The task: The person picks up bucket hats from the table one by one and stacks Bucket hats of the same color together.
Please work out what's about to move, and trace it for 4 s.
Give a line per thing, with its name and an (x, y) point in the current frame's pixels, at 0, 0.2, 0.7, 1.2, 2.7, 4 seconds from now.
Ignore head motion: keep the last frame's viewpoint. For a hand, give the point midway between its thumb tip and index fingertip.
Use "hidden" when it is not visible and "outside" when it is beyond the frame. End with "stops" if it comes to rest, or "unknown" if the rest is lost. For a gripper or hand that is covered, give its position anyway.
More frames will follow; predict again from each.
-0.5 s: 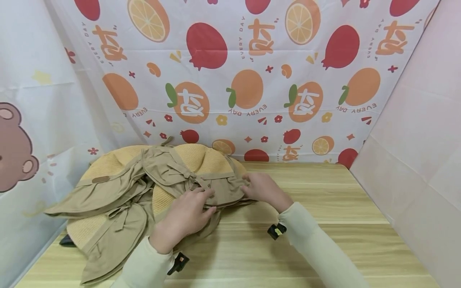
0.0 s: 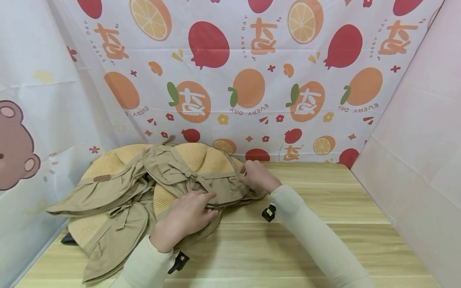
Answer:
straw bucket hat with khaki brim: (203, 170) (203, 170) (203, 171) (202, 172) (233, 183) (271, 181)
left hand: (204, 204) (205, 206) (204, 208) (203, 207) (187, 184) (217, 180)
right hand: (227, 178) (228, 180) (222, 179) (223, 177) (255, 172) (290, 171)

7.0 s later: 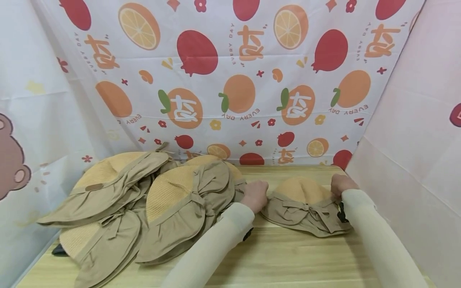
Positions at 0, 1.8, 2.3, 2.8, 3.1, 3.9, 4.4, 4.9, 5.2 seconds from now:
straw bucket hat with khaki brim: (184, 203) (184, 203) (184, 203) (185, 201) (186, 196) (190, 189) (200, 192) (218, 205) (222, 207)
left hand: (252, 196) (159, 201) (142, 214) (143, 215) (145, 205) (149, 201) (154, 204) (163, 212) (166, 213)
right hand: (327, 193) (276, 197) (276, 198) (275, 199) (275, 200) (273, 200) (270, 196) (259, 199) (258, 203)

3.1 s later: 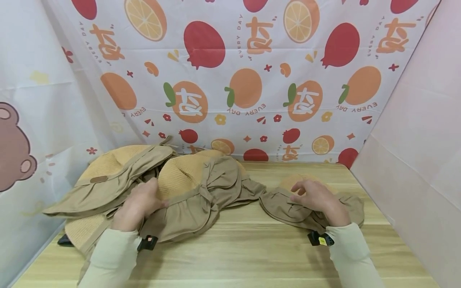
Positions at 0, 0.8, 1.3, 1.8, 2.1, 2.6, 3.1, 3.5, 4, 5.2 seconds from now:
straw bucket hat with khaki brim: (193, 192) (197, 183) (208, 189) (228, 202) (229, 203) (230, 204) (231, 202) (232, 201) (233, 201) (267, 185)
left hand: (149, 199) (153, 196) (159, 199) (168, 207) (171, 208) (175, 208) (177, 202) (179, 199) (178, 203) (205, 189)
right hand: (279, 197) (278, 197) (275, 193) (264, 196) (262, 200) (266, 204) (266, 203) (266, 201) (265, 200) (298, 182)

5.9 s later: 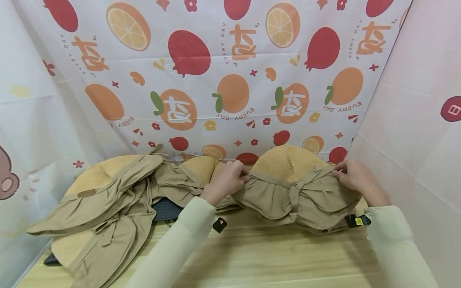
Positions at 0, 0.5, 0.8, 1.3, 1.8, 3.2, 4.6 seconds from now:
straw bucket hat with khaki brim: (294, 184) (301, 188) (303, 191) (304, 196) (301, 197) stops
left hand: (235, 181) (253, 182) (254, 186) (255, 186) (270, 188) (279, 203) (272, 198)
right hand: (322, 173) (335, 178) (335, 183) (333, 187) (310, 183) (292, 200) (292, 197)

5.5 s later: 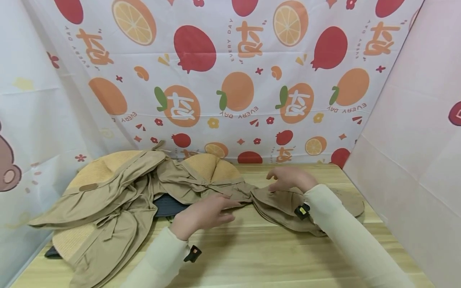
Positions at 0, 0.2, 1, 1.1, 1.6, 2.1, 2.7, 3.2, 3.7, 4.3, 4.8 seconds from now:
left hand: (226, 212) (216, 216) (209, 226) (210, 226) (209, 225) (209, 223) (207, 218) (206, 217) (204, 217) (199, 211) (184, 196)
right hand: (255, 185) (245, 187) (229, 182) (228, 184) (226, 182) (226, 173) (221, 177) (216, 179) (209, 186) (217, 184) (230, 187)

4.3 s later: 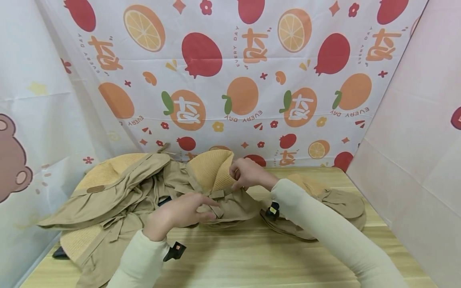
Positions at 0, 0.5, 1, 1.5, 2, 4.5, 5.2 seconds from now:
straw bucket hat with khaki brim: (213, 182) (218, 184) (222, 192) (231, 192) (245, 188) (312, 195) (310, 200)
left hand: (205, 213) (191, 197) (173, 194) (178, 209) (182, 205) (283, 191) (290, 213)
right hand: (223, 186) (236, 189) (250, 190) (262, 188) (269, 180) (321, 181) (293, 192)

